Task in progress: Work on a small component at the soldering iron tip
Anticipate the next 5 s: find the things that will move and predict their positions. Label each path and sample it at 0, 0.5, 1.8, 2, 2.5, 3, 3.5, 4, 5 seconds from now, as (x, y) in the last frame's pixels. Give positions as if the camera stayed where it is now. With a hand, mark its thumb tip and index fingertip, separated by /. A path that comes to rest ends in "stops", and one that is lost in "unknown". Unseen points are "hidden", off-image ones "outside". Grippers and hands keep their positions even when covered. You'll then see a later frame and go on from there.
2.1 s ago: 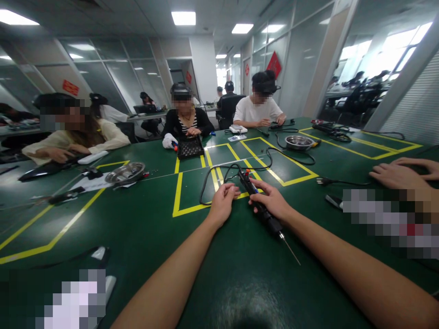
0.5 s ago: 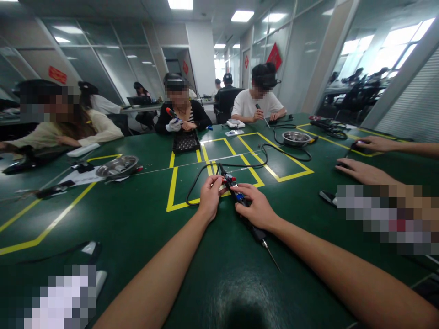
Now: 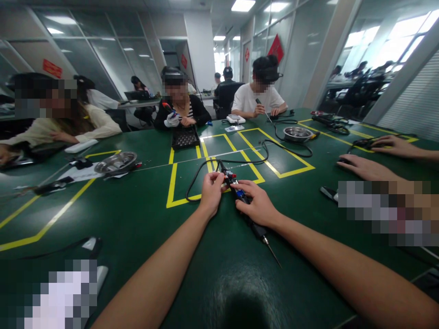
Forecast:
black corded electric screwdriver: (248, 208) (249, 209) (251, 211) (261, 195) (269, 184) (271, 181) (261, 191) (245, 207) (245, 208)
small orange component: hidden hidden (230, 177) (240, 166) (242, 165) (244, 164) (245, 163) (229, 171) (221, 173)
left hand: (223, 174)/(220, 175) (225, 173)/(227, 175) (228, 174)/(229, 176) (231, 178)/(229, 177) (232, 184)/(234, 182) (235, 185)/(235, 183) (234, 183)/(234, 181) (234, 177)/(234, 178) (226, 175)/(221, 168)
right hand: (239, 202)/(230, 186) (239, 202)/(231, 186) (239, 202)/(235, 178) (249, 186)/(247, 170) (263, 176)/(264, 168) (264, 175)/(265, 167) (253, 183)/(252, 168) (239, 200)/(235, 181) (234, 198)/(237, 182)

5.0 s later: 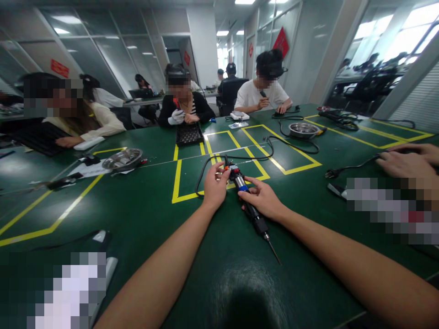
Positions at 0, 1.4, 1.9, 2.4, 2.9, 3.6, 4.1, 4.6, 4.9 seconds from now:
black corded electric screwdriver: (250, 204) (250, 203) (250, 204) (250, 203) (251, 200) (260, 197) (275, 181) (254, 205) (247, 206)
small orange component: (226, 168) (225, 173) hidden hidden hidden (242, 164) (239, 166) (235, 168) (229, 171)
left hand: (230, 171)/(225, 163) (223, 169)/(223, 174) (225, 171)/(226, 176) (227, 171)/(226, 175) (228, 169)/(234, 170) (235, 171)/(236, 171) (240, 181)/(240, 178) (237, 173)/(233, 169) (236, 174)/(233, 169)
right hand: (239, 194)/(241, 178) (240, 192)/(243, 178) (239, 194)/(241, 178) (239, 193)/(241, 177) (241, 193)/(241, 177) (249, 185)/(247, 166) (267, 171)/(267, 161) (242, 193)/(240, 173) (237, 195)/(241, 177)

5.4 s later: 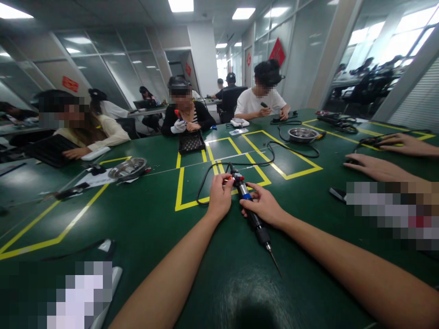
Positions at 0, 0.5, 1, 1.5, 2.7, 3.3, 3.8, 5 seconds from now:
small orange component: (226, 180) hidden hidden hidden (242, 171) (236, 175) (228, 180) hidden

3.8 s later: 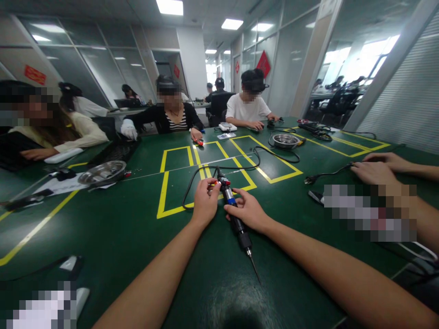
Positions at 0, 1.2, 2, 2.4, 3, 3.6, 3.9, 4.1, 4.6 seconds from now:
black corded electric screwdriver: (235, 219) (236, 218) (235, 219) (235, 218) (237, 220) (238, 219) (253, 198) (264, 191) (261, 189)
small orange component: (214, 184) hidden hidden hidden hidden hidden (240, 166) hidden hidden
left hand: (219, 184)/(218, 180) (218, 182)/(216, 182) (217, 183)/(213, 180) (218, 182)/(213, 180) (218, 182)/(222, 183) (221, 182)/(224, 183) (223, 185)/(222, 186) (227, 191)/(224, 187) (228, 191)/(229, 190)
right hand: (225, 207)/(230, 190) (226, 208)/(229, 191) (225, 209)/(228, 191) (225, 209)/(228, 191) (226, 210)/(228, 192) (228, 211)/(224, 188) (244, 188)/(243, 173) (257, 180)/(257, 172) (254, 180)/(256, 172)

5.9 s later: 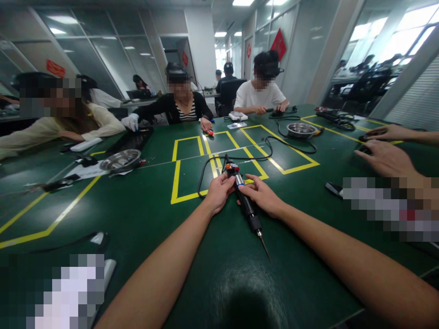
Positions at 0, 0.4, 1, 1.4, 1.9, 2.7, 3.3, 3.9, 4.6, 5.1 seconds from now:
small orange component: (228, 167) (228, 168) (224, 171) (220, 175) hidden hidden hidden hidden hidden hidden
left hand: (238, 178)/(237, 175) (238, 177)/(238, 175) (231, 174)/(228, 164) (230, 174)/(228, 169) (224, 171)/(223, 170) (221, 171)/(221, 169) (223, 171)/(221, 170) (224, 171)/(220, 170) (225, 168)/(234, 169) (228, 169)/(234, 171)

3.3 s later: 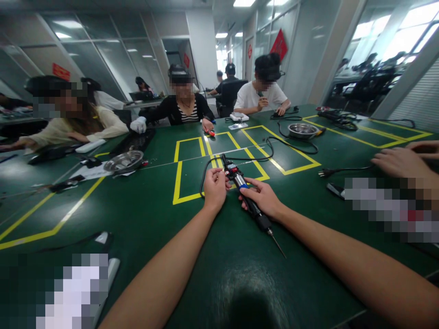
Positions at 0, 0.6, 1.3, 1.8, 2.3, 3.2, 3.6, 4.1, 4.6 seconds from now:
black corded electric screwdriver: (249, 200) (249, 199) (251, 197) (251, 200) (252, 201) (275, 177) (275, 178) (277, 177) (255, 196)
left hand: (224, 170)/(222, 170) (226, 170)/(222, 169) (226, 168)/(235, 169) (229, 169)/(235, 171) (233, 171)/(238, 173) (240, 179)/(238, 174) (240, 180)/(239, 175) (238, 181)/(238, 175) (235, 174)/(234, 172)
right hand: (241, 189)/(241, 177) (241, 190)/(239, 176) (244, 188)/(239, 176) (241, 192)/(242, 173) (241, 198)/(235, 175) (271, 170)/(272, 161) (270, 170)/(271, 161) (272, 169)/(273, 162) (248, 187)/(244, 168)

